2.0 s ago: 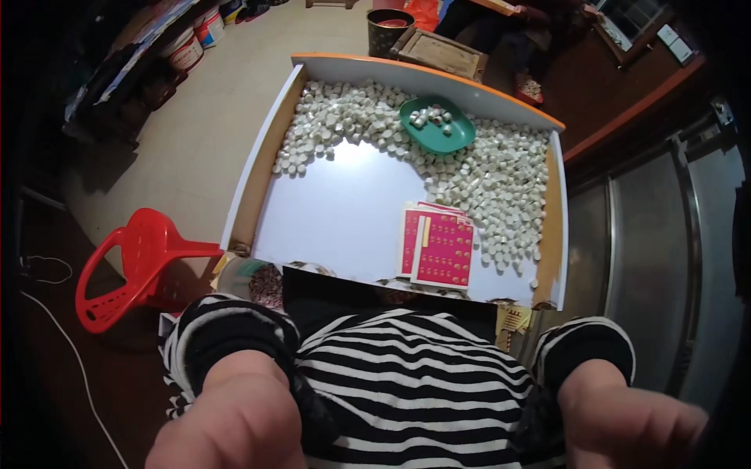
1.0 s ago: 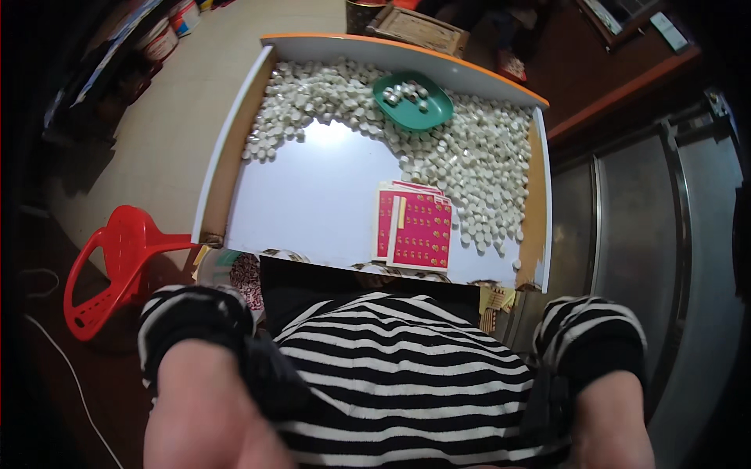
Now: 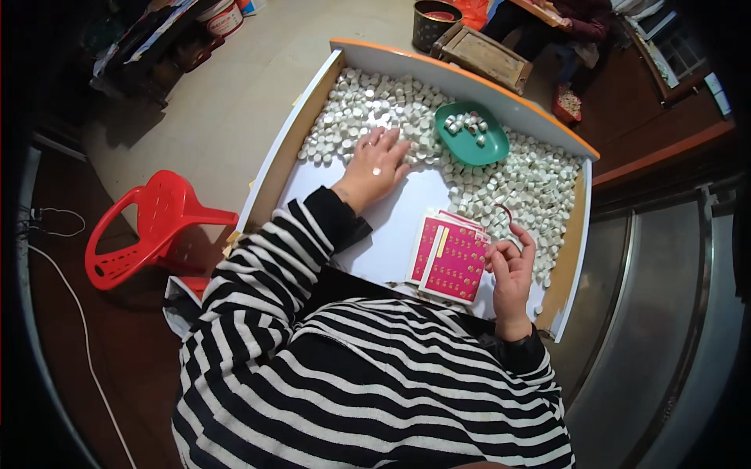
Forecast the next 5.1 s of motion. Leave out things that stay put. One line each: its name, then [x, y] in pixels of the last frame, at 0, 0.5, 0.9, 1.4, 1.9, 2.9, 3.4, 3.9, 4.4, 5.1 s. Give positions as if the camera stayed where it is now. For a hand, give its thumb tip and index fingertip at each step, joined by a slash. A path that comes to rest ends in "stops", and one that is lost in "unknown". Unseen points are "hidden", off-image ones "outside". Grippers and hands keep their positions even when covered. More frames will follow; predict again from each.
thin pink label strip: [506, 213] [463, 216] [459, 228] hidden hidden [467, 235] [452, 246] hidden hidden [438, 253]
left hand: [404, 168]/[407, 143] [366, 214]/[362, 191] [337, 234]/[329, 217] [329, 229]/[327, 216] [339, 203]/[340, 201] [365, 243]/[370, 229] [428, 246]/[433, 227] [440, 262]/[453, 235] [432, 260]/[446, 236] [428, 255]/[434, 241]
right hand: [494, 252]/[510, 225] [468, 254]/[477, 229] [467, 256]/[471, 236] unknown

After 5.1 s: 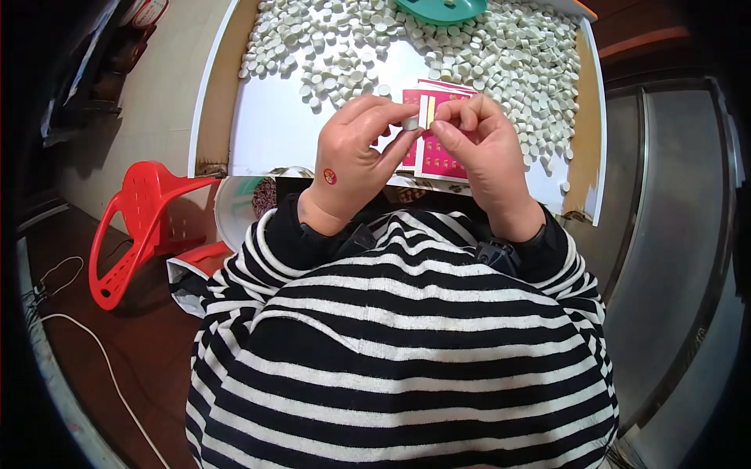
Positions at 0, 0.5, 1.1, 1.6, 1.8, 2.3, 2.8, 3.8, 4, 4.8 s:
small white cap: [411, 122] [413, 127] [414, 128] [416, 126] [415, 118] [419, 128] [415, 124] [389, 132] [383, 134] hidden
small white cap: hidden hidden hidden hidden hidden hidden hidden [407, 103] [407, 114] [425, 118]
left hand: [413, 133]/[416, 112] [405, 133]/[418, 112] [409, 134]/[417, 117] [419, 142]/[423, 117] [412, 131]/[417, 106] [420, 139]/[424, 114] [405, 119]/[410, 122] [398, 105]/[404, 101] [402, 109]/[418, 111] [423, 125]/[426, 111]
right hand: [434, 128]/[468, 129] [428, 128]/[465, 136] [426, 127]/[459, 134] [432, 128]/[436, 126] [437, 125]/[444, 121] [435, 127]/[436, 124] [413, 139]/[424, 126] [450, 124]/[448, 97] [447, 124]/[445, 100] [446, 115]/[447, 103]

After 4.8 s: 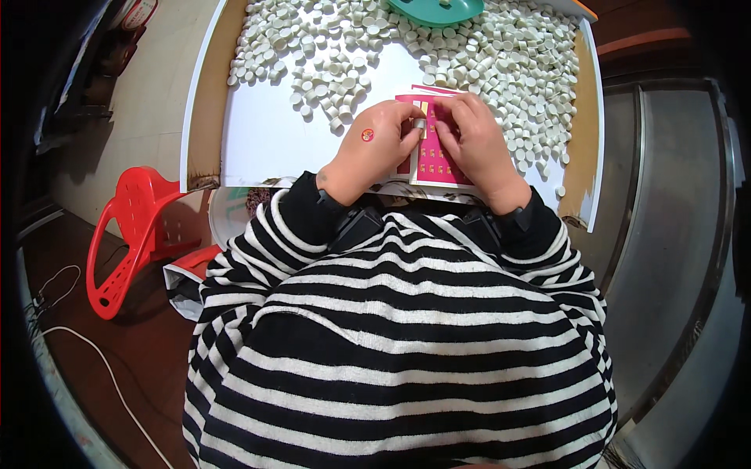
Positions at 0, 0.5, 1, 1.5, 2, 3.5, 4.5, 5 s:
small white cap: [419, 123] [418, 124] [421, 123] [422, 135] [427, 137] [411, 138] hidden hidden
thin pink label strip: hidden hidden [458, 132] [430, 136] [432, 137] [417, 141] hidden hidden
left hand: [417, 131]/[420, 116] [416, 131]/[417, 118] [418, 132]/[421, 117] [424, 142]/[427, 127] [424, 145]/[429, 123] [403, 120]/[407, 118] [419, 115]/[418, 113] [427, 129]/[423, 120]
right hand: [441, 120]/[441, 108] [444, 131]/[438, 114] [465, 128]/[488, 130] [434, 131]/[470, 135] [439, 133]/[448, 131] [429, 134]/[441, 121] [446, 123]/[445, 100] [453, 129]/[466, 124]

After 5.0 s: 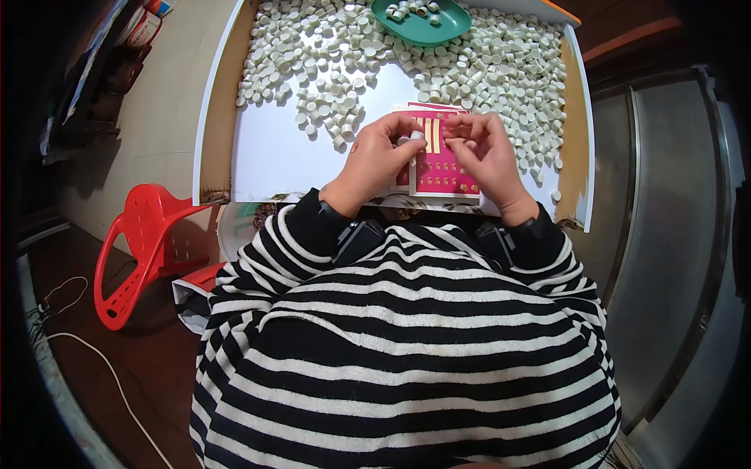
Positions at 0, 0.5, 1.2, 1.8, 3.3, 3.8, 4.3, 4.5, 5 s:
small white cap: hidden hidden hidden hidden hidden hidden [361, 129] [374, 132] [383, 136]
thin pink label strip: [449, 137] [427, 145] [419, 139] [421, 144] hidden hidden hidden hidden hidden
left hand: [424, 143]/[420, 135] [424, 149]/[413, 139] [420, 151]/[412, 133] [420, 152]/[419, 133] [335, 136]/[337, 125] [355, 123]/[347, 116] [362, 125]/[364, 119] [375, 135]/[377, 124] [389, 146]/[387, 131]
right hand: [448, 142]/[460, 136] [431, 142]/[463, 142] [433, 139]/[435, 138] [434, 142]/[437, 140] [436, 143]/[441, 136] [458, 137]/[463, 132] [449, 133]/[450, 116] [449, 133]/[450, 116] [449, 140]/[457, 135]

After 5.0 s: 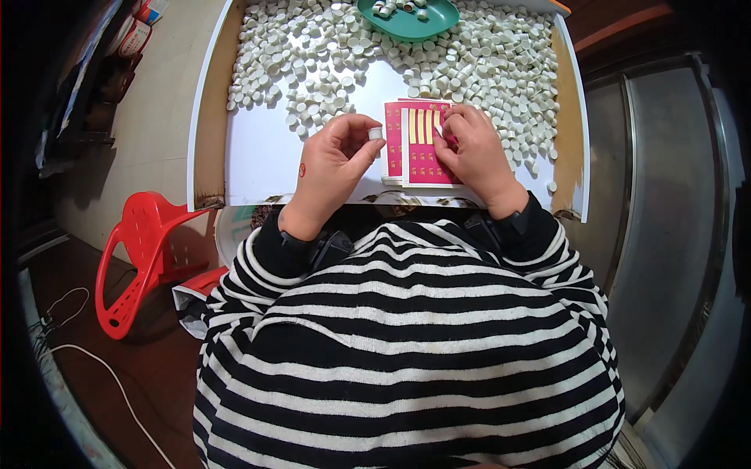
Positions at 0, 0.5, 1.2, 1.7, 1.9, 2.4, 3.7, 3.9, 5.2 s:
small white cap: [375, 134] [400, 141] [396, 145] [394, 138] [396, 141] [404, 133] [341, 159] stops
thin pink label strip: [441, 130] [424, 141] [406, 143] [398, 143] [402, 143] hidden hidden hidden hidden
left hand: [381, 143]/[378, 128] [400, 150]/[397, 137] [393, 151]/[395, 134] [387, 143]/[392, 126] [391, 148]/[396, 128] [395, 139]/[391, 116] [337, 134]/[328, 125] [340, 129]/[334, 118] [392, 150]/[393, 136]
right hand: [441, 135]/[449, 130] [431, 139]/[462, 136] [417, 135]/[440, 137] [411, 145]/[428, 142] [413, 141]/[427, 139] [405, 147]/[423, 140] [439, 136]/[445, 128] [447, 136]/[452, 129] [431, 141]/[465, 136]

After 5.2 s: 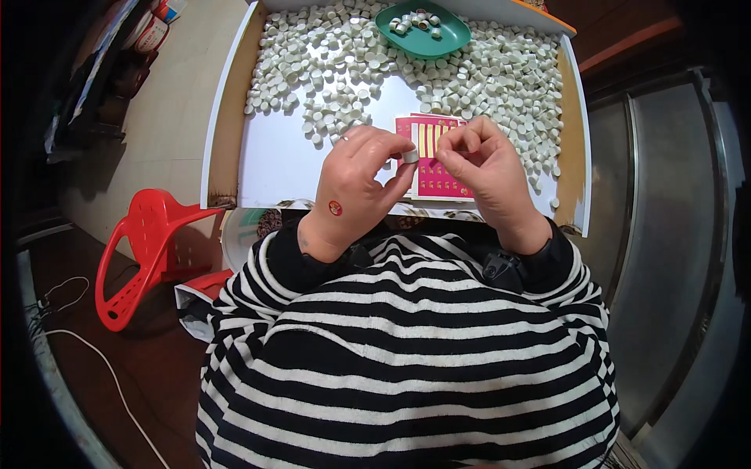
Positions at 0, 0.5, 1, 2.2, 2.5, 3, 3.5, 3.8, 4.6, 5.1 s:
pink label sheet: [445, 159] [445, 159] [445, 159] [445, 159] [445, 159] [445, 159] [444, 166] [448, 164] [414, 177] [402, 195]
small white cap: [410, 155] [411, 158] [384, 166] [404, 155] [400, 165] [366, 160] [337, 157] [337, 157] hidden hidden
thin pink label strip: [435, 159] [415, 160] [392, 166] hidden hidden hidden hidden hidden hidden hidden
left hand: [404, 161]/[406, 147] [406, 163]/[410, 152] [392, 176]/[390, 157] [406, 162]/[401, 134] [395, 160]/[396, 156] [336, 157]/[333, 153] [331, 153]/[327, 142] [316, 146]/[306, 128] [404, 140]/[416, 120] [410, 158]/[412, 147]
right hand: [441, 154]/[474, 150] [416, 158]/[451, 154] [408, 161]/[414, 162] [410, 165]/[422, 159] [401, 173]/[411, 160] [444, 147]/[448, 130] [439, 151]/[438, 123] [459, 144]/[460, 125] [431, 143]/[431, 141] [435, 152]/[434, 151]

